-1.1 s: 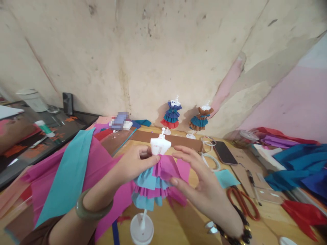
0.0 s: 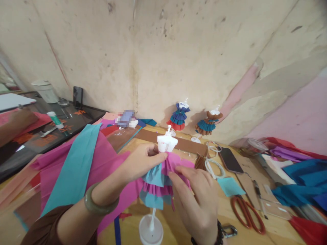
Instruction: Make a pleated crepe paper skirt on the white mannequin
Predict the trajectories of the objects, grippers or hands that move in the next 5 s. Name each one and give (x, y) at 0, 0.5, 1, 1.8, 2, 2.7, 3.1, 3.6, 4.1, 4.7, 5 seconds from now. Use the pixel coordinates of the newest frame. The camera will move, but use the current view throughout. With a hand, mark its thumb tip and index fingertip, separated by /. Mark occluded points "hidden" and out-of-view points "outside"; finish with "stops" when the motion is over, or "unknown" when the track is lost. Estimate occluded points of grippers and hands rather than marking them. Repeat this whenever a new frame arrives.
pink crepe paper strip: (174, 165) (170, 163) (171, 163) (176, 182) (177, 183) (180, 187) (181, 188) (176, 174) (171, 166) (174, 175) (178, 182)
left hand: (170, 156)/(167, 160) (168, 156)/(163, 161) (169, 157)/(164, 162) (173, 166)/(172, 168) (174, 166)/(172, 168) (174, 166)/(169, 171) (174, 167)/(170, 172) (169, 159)/(154, 163) (168, 157)/(152, 160) (172, 158)/(172, 161) (175, 166)/(177, 160)
right hand: (181, 180)/(170, 176) (171, 185)/(161, 179) (170, 182)/(160, 176) (175, 167)/(174, 166) (176, 170)/(177, 175) (178, 172)/(174, 173) (177, 172)/(176, 173) (174, 180)/(175, 172) (175, 183)/(162, 176) (177, 165)/(176, 160) (174, 166)/(175, 168)

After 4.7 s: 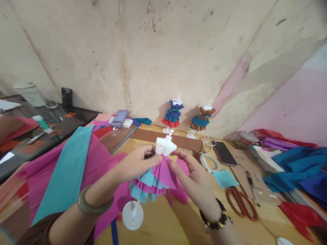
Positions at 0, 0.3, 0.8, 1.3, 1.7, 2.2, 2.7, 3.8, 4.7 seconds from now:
white mannequin with teal and pink ruffled skirt: (152, 174) (155, 175) (155, 176) (155, 176) (154, 177) (155, 178) (156, 178) (156, 183) (157, 181)
pink crepe paper strip: (169, 174) (173, 180) (173, 181) (172, 182) (172, 182) stops
left hand: (166, 157)/(166, 159) (169, 164)/(172, 158) (170, 166)/(171, 161) (168, 165)/(170, 163) (166, 165)/(169, 165) (166, 165)/(170, 163) (166, 166)/(169, 168) (171, 162)/(154, 172) (169, 168)/(169, 170)
right hand: (172, 163)/(171, 158) (169, 164)/(170, 167) (171, 165)/(171, 171) (170, 168)/(168, 170) (171, 169)/(166, 169) (170, 168)/(171, 170) (169, 166)/(171, 171) (172, 168)/(174, 169) (170, 170)/(169, 170)

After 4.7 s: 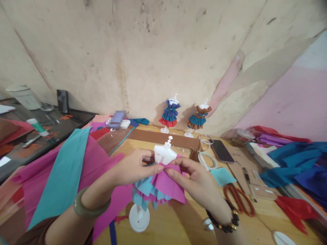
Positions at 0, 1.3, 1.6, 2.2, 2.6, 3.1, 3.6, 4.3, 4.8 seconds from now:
pink crepe paper strip: (169, 184) (170, 184) (171, 185) (171, 184) (170, 184) (165, 168) (163, 168) (160, 168) (164, 171)
left hand: (166, 167)/(166, 170) (165, 170)/(169, 168) (165, 171)/(169, 168) (166, 170)/(169, 169) (169, 166)/(163, 170) (165, 155)/(146, 167) (164, 154)/(142, 163) (162, 152)/(140, 160) (162, 154)/(149, 164)
right hand: (167, 170)/(166, 170) (169, 171)/(167, 173) (168, 171)/(167, 174) (169, 168)/(168, 172) (169, 168)/(169, 172) (168, 180)/(162, 173) (165, 183)/(157, 179) (167, 181)/(160, 178) (179, 174)/(170, 173)

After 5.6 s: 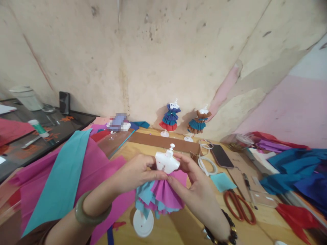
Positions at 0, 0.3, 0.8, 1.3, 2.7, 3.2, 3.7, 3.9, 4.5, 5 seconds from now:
white mannequin with teal and pink ruffled skirt: (156, 188) (156, 188) (156, 189) (155, 187) (156, 189) (153, 182) (152, 181) (151, 180) (151, 186) (151, 187)
pink crepe paper strip: (170, 191) (171, 193) (171, 195) (173, 193) (173, 192) (166, 174) (163, 170) (163, 172) (168, 189) (173, 196)
left hand: (168, 174)/(164, 177) (172, 181)/(170, 175) (166, 177)/(172, 174) (165, 175)/(168, 172) (166, 174)/(170, 173) (163, 162)/(162, 166) (164, 163)/(157, 167) (164, 165)/(159, 168) (167, 174)/(167, 172) (167, 176)/(167, 176)
right hand: (169, 173)/(172, 155) (171, 174)/(172, 155) (172, 178)/(170, 172) (175, 182)/(168, 183) (173, 176)/(171, 180) (174, 185)/(168, 180) (167, 182)/(159, 180) (165, 188)/(163, 185) (171, 174)/(169, 177) (172, 178)/(167, 179)

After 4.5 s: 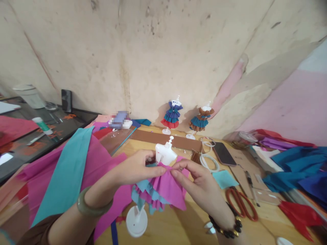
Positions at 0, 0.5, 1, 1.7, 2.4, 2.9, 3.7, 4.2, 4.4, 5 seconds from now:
pink crepe paper strip: (170, 186) (175, 192) (175, 191) (165, 173) (167, 181) (170, 188) (171, 191) (171, 192) (173, 190) (173, 189)
left hand: (169, 171)/(169, 169) (169, 173)/(169, 173) (172, 176)/(174, 174) (165, 162)/(164, 165) unknown
right hand: (173, 171)/(171, 174) (174, 174)/(169, 176) (173, 173)/(171, 179) (170, 186)/(165, 177) (172, 171)/(170, 164) (171, 172)/(168, 175) (170, 174)/(166, 176) (168, 172)/(169, 177) (170, 172)/(171, 177) (170, 171)/(174, 175)

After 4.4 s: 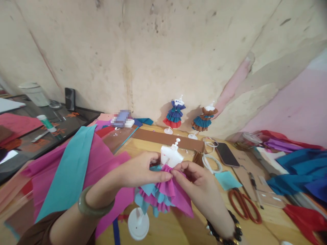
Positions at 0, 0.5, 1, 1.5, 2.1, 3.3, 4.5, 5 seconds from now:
pink crepe paper strip: (175, 190) (175, 188) (168, 174) (165, 172) (168, 179) (169, 195) stops
left hand: (174, 177)/(169, 175) (174, 168)/(163, 174) (169, 159)/(154, 168) (169, 157)/(150, 163) (169, 159)/(154, 167) (172, 179)/(172, 178) (171, 175)/(170, 177) (171, 175)/(172, 175)
right hand: (173, 171)/(173, 176) (173, 170)/(176, 174) (176, 187)/(169, 176) (173, 187)/(164, 181) (185, 182)/(176, 182) (172, 175)/(175, 179) (176, 180)/(170, 181) (174, 175)/(173, 180)

